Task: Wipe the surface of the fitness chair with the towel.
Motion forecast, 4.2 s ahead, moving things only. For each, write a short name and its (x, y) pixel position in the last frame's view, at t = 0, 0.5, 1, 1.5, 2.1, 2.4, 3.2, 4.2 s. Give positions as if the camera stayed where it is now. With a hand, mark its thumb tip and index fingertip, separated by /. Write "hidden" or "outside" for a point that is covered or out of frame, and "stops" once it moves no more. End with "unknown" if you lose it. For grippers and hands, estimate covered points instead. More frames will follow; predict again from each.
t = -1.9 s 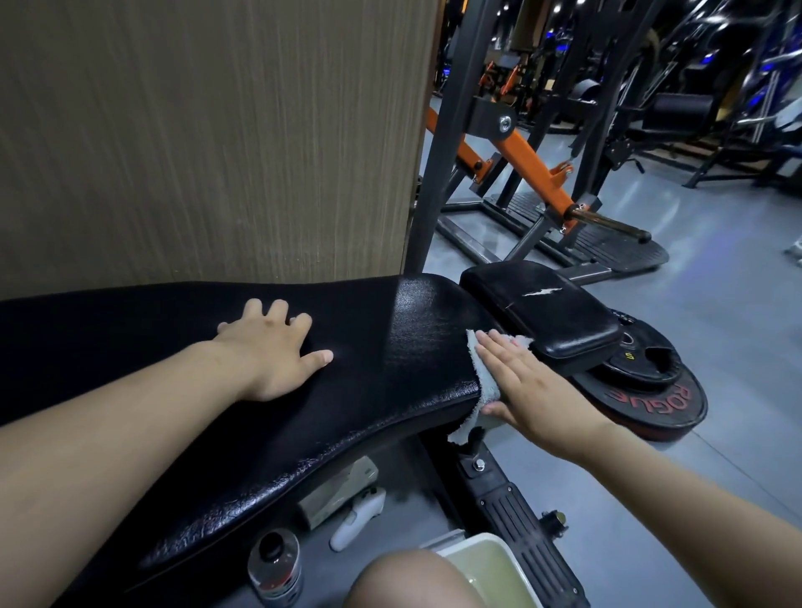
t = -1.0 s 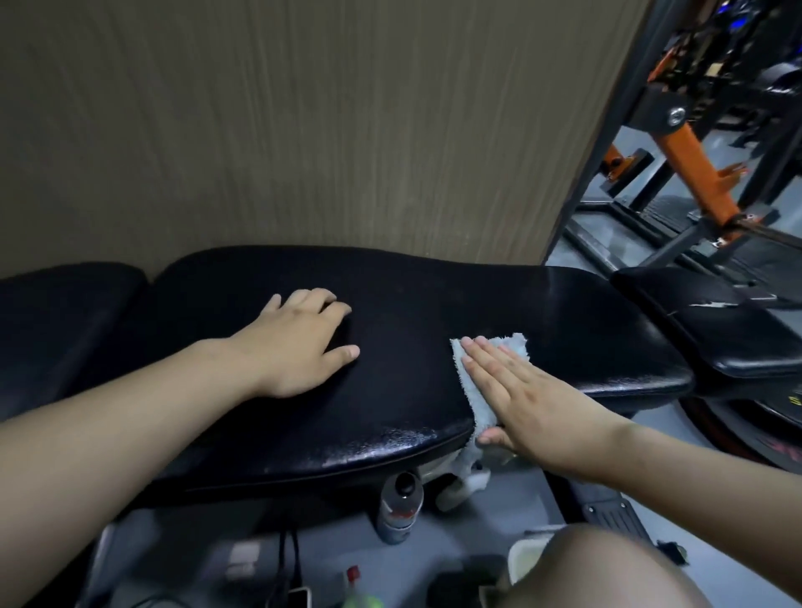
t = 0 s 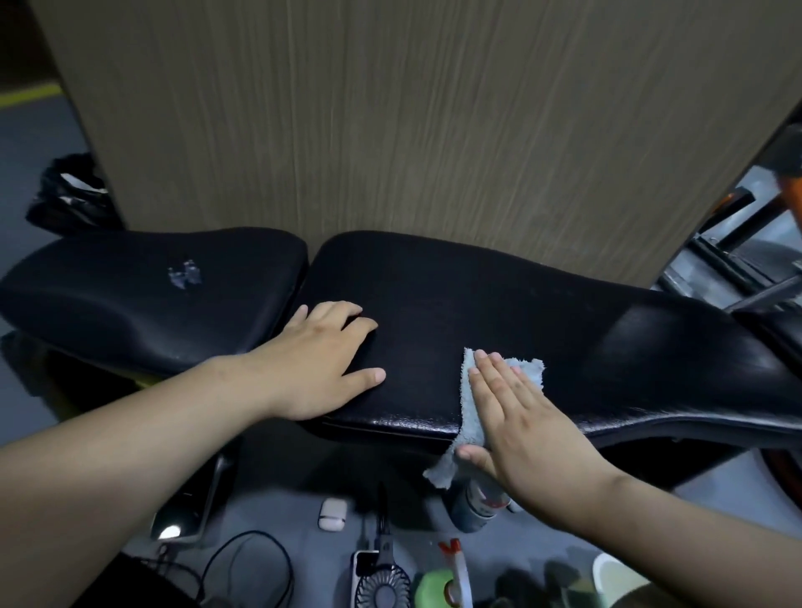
light blue towel: (482, 404) (370, 387) (308, 344) (322, 278) (320, 330) (272, 278) (234, 286) (206, 309)
left hand: (384, 367)/(375, 316) (288, 327)/(292, 302) (250, 306)/(263, 288) (260, 310)/(263, 284) (172, 282)/(187, 276) (127, 283)/(118, 258) (135, 286)/(119, 250) (114, 279)/(113, 252)
right hand: (456, 421)/(491, 372) (333, 412)/(389, 367) (274, 346)/(308, 287) (302, 256)/(318, 230) (301, 303)/(302, 270) (267, 228)/(267, 269) (215, 287)/(236, 285) (179, 319)/(202, 274)

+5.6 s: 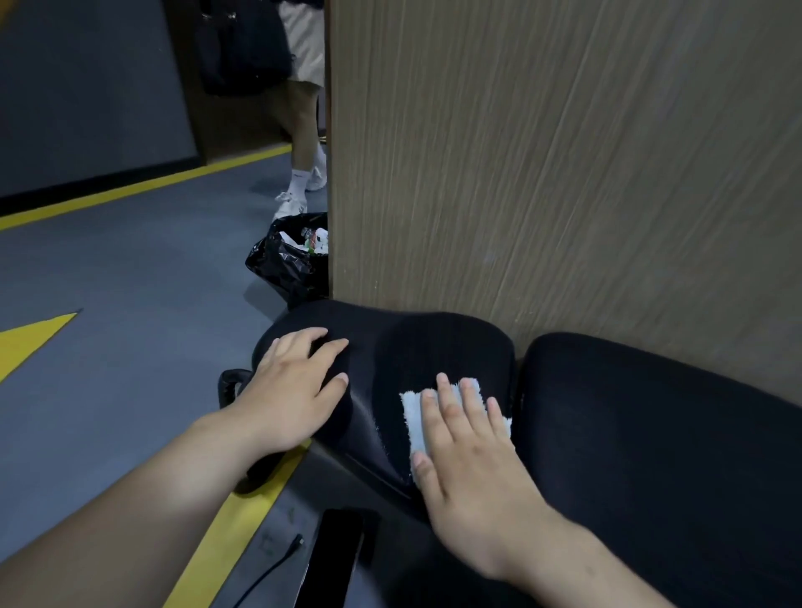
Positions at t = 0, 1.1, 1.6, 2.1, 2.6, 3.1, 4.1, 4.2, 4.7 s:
light blue towel: (449, 424) (435, 357) (378, 391) (350, 387) (383, 434) (269, 361) (268, 335) (269, 329) (321, 302)
left hand: (343, 364)/(345, 330) (346, 371)/(346, 338) (293, 347)/(294, 322) (272, 351)/(278, 318) (262, 360)/(274, 323) (262, 407)/(254, 347) (302, 425)/(260, 333) (304, 425)/(257, 326) (325, 394)/(290, 305)
right hand: (424, 448)/(430, 380) (410, 364)/(418, 325) (344, 419)/(355, 364) (346, 408)/(344, 348) (386, 477)/(379, 421) (269, 391)/(254, 335) (261, 335)/(264, 306) (263, 328)/(269, 310) (313, 310)/(333, 309)

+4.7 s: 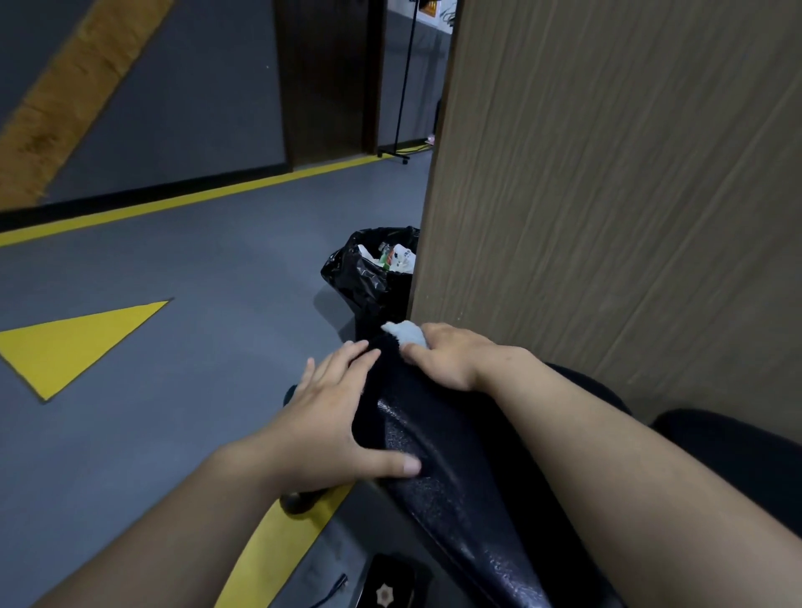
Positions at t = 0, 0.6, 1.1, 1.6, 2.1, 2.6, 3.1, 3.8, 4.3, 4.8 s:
light blue towel: (409, 336) (554, 371) (567, 450) (590, 528) (589, 546) (598, 552) (656, 551) (587, 471) (535, 439) (536, 423)
left hand: (419, 461)/(381, 340) (504, 435)/(475, 372) (537, 436)/(516, 383) (600, 500)/(572, 452) (607, 487)/(664, 486) (608, 517)/(622, 516) (747, 518)/(743, 525) (523, 376)/(530, 387) (470, 366)/(474, 349) (511, 416)/(526, 387)
right hand: (402, 345)/(419, 343) (552, 378)/(568, 379) (566, 476)/(597, 419) (663, 553)/(648, 462) (693, 597)/(651, 532) outside/(654, 532) (701, 601)/(677, 534) (698, 506)/(703, 520) (632, 444)/(643, 416) (578, 482)/(564, 424)

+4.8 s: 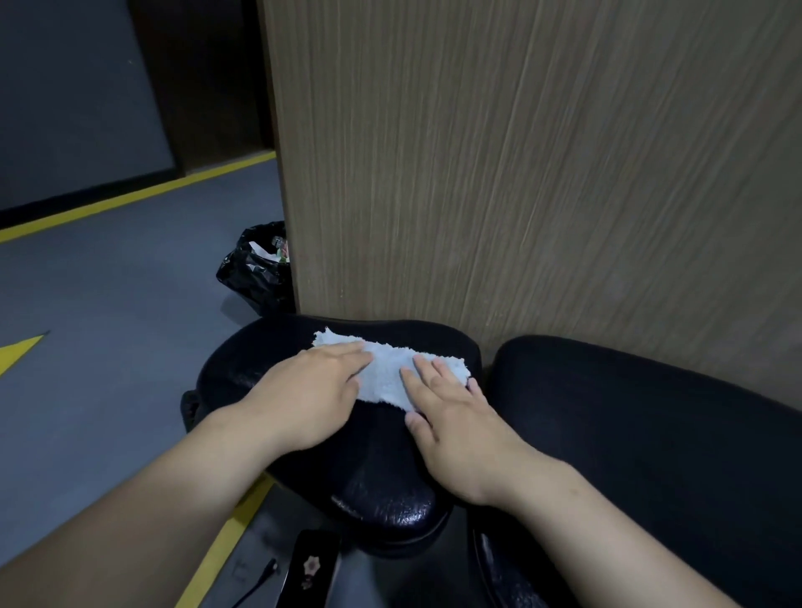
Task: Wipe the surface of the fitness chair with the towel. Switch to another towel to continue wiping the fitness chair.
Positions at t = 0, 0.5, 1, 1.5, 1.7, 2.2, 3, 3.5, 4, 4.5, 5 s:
left hand: (357, 369)/(375, 342) (361, 384)/(367, 354) (478, 411)/(456, 340) (795, 553)/(710, 433) outside outside outside outside outside outside outside
right hand: (411, 410)/(404, 366) (419, 406)/(428, 344) (544, 447)/(556, 351) outside outside outside unknown

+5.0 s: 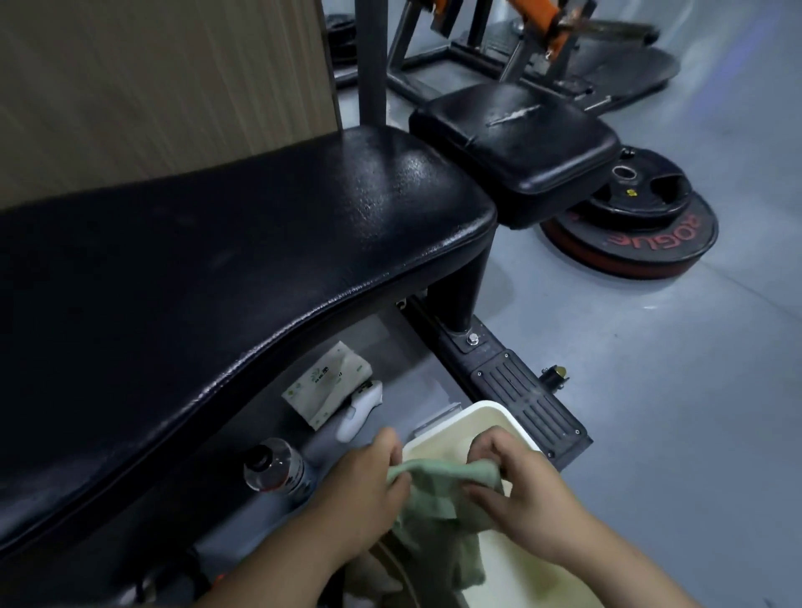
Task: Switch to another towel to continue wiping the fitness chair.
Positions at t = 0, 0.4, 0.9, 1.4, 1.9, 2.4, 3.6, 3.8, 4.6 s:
mint green towel: (439, 520) (473, 457) (386, 256) (341, 181) (370, 195) (367, 186) (465, 104) (452, 98) (519, 101)
left hand: (411, 468)/(393, 467) (400, 412)/(415, 426) (336, 251)/(337, 173) (296, 161)/(301, 73) (350, 175)/(350, 146) (278, 161)/(275, 128) (453, 177)/(401, 124) stops
right hand: (469, 490)/(476, 468) (513, 419)/(560, 441) (511, 244)/(455, 178) (381, 117)/(381, 17) (386, 149)/(399, 80) (308, 186)/(344, 136) (439, 100)/(455, 69) (427, 92)/(440, 68) (500, 90)/(529, 61)

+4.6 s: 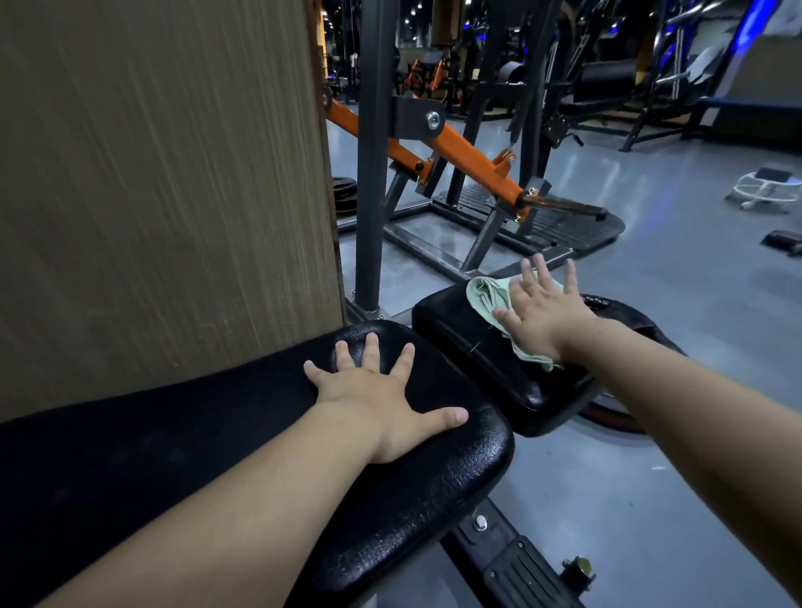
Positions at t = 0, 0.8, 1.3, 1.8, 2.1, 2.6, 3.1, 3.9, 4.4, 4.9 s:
mint green towel: (516, 316) (521, 353) (444, 311) (460, 318) (515, 352) (453, 304) (468, 295) (551, 332) (548, 370) (560, 350)
right hand: (497, 303)/(517, 274) (495, 364)/(495, 312) (426, 291)/(420, 295) (437, 328)/(435, 282) (511, 376)/(498, 318) (434, 302)/(433, 282) (453, 279)/(466, 288) (539, 330)/(550, 296) (529, 384)/(532, 344) (567, 346)/(548, 322)

